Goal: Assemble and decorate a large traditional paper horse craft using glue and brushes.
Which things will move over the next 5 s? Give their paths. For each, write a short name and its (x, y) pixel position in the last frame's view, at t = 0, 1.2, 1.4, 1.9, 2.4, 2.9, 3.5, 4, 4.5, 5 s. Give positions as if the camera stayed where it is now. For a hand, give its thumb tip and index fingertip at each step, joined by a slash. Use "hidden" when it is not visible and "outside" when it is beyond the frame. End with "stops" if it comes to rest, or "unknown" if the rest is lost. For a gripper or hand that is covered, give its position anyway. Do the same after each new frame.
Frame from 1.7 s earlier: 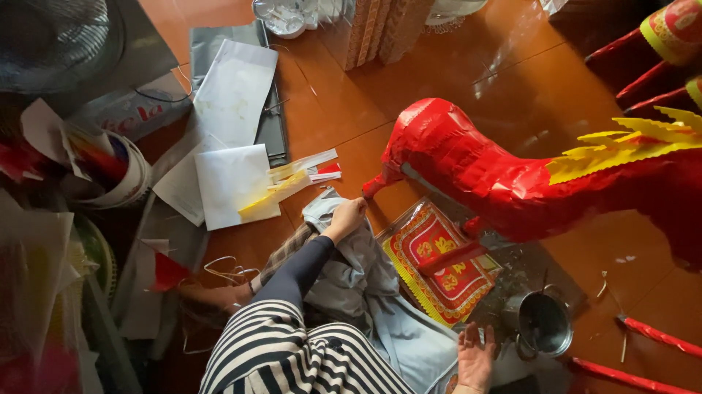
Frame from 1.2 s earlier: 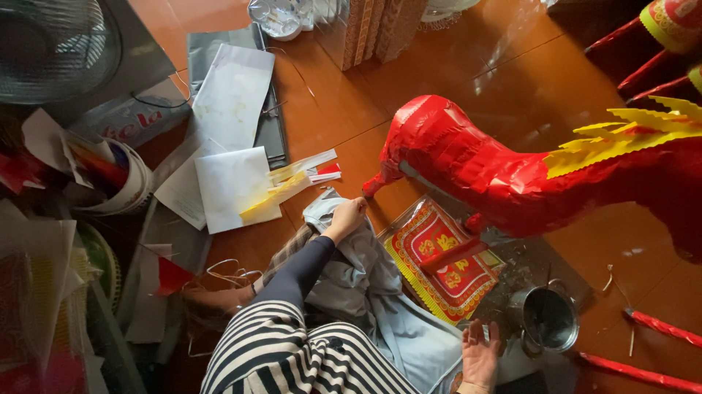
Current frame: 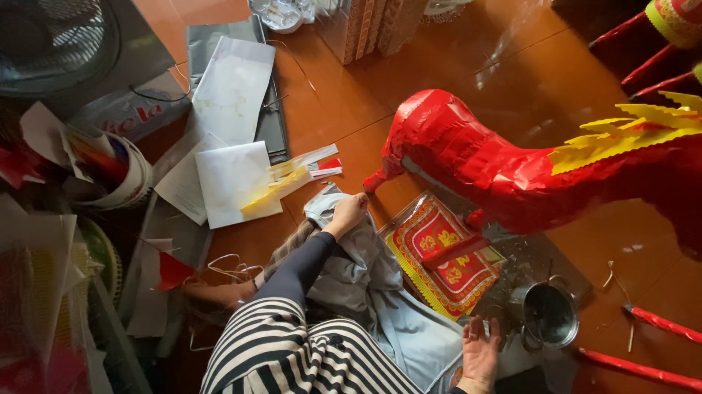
large red paper horse: (526, 184) (482, 201) (475, 204) (454, 198) (435, 168) stops
wooden glue brush: hidden hidden hidden hidden hidden (494, 339) (475, 332) (431, 255) (416, 271) (415, 284)
left hand: (366, 201)/(366, 201) (370, 200)/(367, 172) (374, 194)/(373, 177) (381, 197)/(377, 192) (356, 224)/(360, 213) (364, 242)/(370, 238) (380, 261)/(388, 252) (372, 258)/(387, 243) (371, 257)/(384, 242) (355, 238)/(360, 227)
right hand: (500, 336)/(495, 315) (442, 271)/(476, 259) (425, 255)/(438, 255) (452, 256)/(466, 255) (497, 349)/(511, 350) (495, 347)/(499, 350) (476, 342)/(468, 335) (427, 280)/(432, 268) (413, 300)/(417, 288) (406, 316)/(412, 304)

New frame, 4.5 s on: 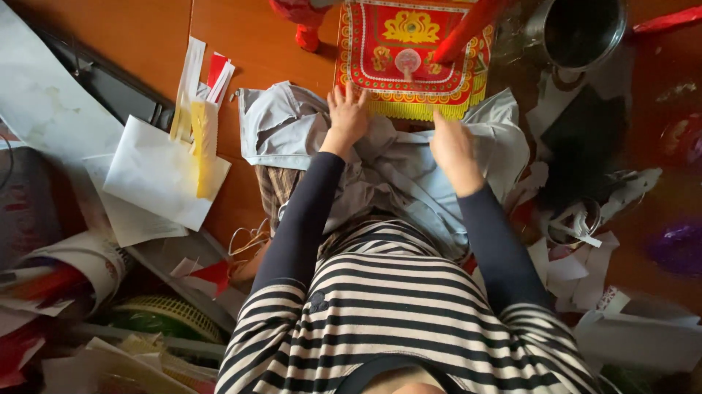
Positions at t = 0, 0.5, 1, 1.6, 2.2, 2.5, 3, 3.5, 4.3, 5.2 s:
wooden glue brush: (422, 95) (430, 106) (599, 50) hidden hidden hidden hidden hidden hidden hidden
light grey cloth: (378, 159) (388, 150) (364, 165) (348, 148) (352, 158) (363, 150) (373, 153) stops
long white paper strip: (219, 85) (219, 85) (219, 85) (219, 85) (219, 85) (212, 84) (228, 88) (129, 71) (516, 53) outside
left hand: (367, 113)/(365, 86) (336, 126)/(329, 110) (295, 214)/(294, 211) (249, 222)/(249, 217) (203, 138)/(203, 137) (218, 83)/(212, 75) (223, 78)/(223, 76) (122, 63)/(123, 67) outside unknown
right hand: (440, 129)/(435, 110) (444, 146)/(441, 129) (596, 95)/(604, 73) (341, 210)/(330, 199) (303, 228)/(298, 223) (316, 227)/(307, 220) (318, 231)/(307, 225) (318, 247)/(301, 242) (493, 160)/(474, 132) (496, 143)/(476, 125)

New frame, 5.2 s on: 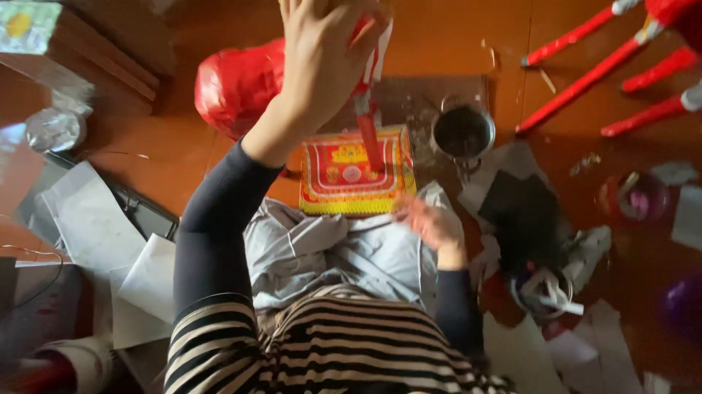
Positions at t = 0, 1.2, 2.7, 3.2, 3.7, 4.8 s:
wooden glue brush: hidden (452, 164) (455, 108) (447, 107) (453, 122) (469, 166)
long white paper strip: (381, 49) (382, 20) hidden hidden hidden hidden
left hand: (387, 18)/(378, 13) (273, 183)/(270, 176) unknown
right hand: (414, 204)/(398, 195) (449, 177)/(442, 180) (456, 162)/(452, 151) (451, 160)/(448, 149) (454, 172)/(451, 161) (468, 197)/(486, 183)

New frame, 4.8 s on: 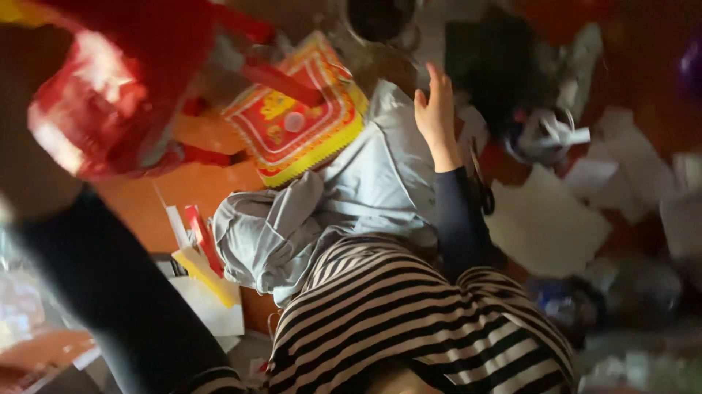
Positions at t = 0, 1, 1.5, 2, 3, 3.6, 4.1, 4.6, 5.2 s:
small white paper cutout: hidden hidden hidden hidden (301, 183) (311, 167) (312, 168) (316, 170) (331, 168)
small white paper cutout: hidden hidden hidden hidden hidden hidden (305, 170) (304, 162) (284, 159)
left hand: (273, 162)/(265, 149) (289, 209)/(285, 191) (315, 202)/(314, 191) (336, 175)/(323, 163) (305, 190)/(300, 185) (302, 177)/(304, 171) (307, 173)/(306, 164) (303, 170)/(306, 165) (275, 173)/(285, 174)
right hand: (420, 90)/(431, 65) (481, 119)/(486, 106) (477, 115)/(482, 118) (329, 197)/(308, 151) (301, 190)/(299, 179) (314, 169)/(317, 170) (317, 174)/(316, 166) (320, 176)/(318, 169) (339, 154)/(335, 154)

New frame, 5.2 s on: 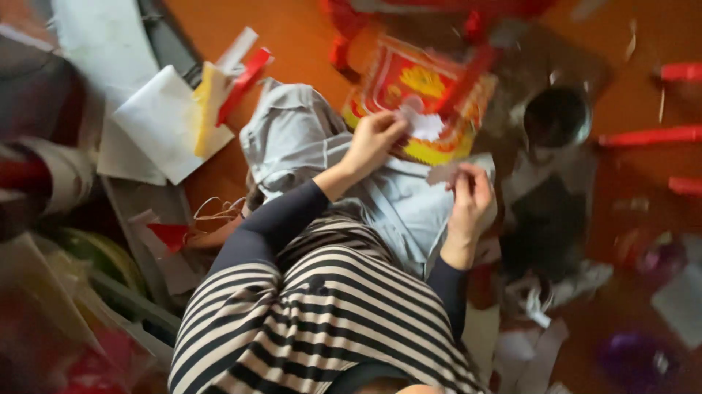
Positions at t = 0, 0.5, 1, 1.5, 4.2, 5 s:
small white paper cutout: (443, 173) (478, 188) (531, 175) hidden hidden hidden
left hand: (406, 124)/(407, 131) (428, 162)/(429, 164) (365, 107)/(365, 106) (336, 109)/(335, 107) outside outside
right hand: (462, 174)/(459, 170) (488, 192)/(487, 192) (548, 182)/(554, 180) (565, 92)/(565, 101) outside (523, 155)/(515, 164)

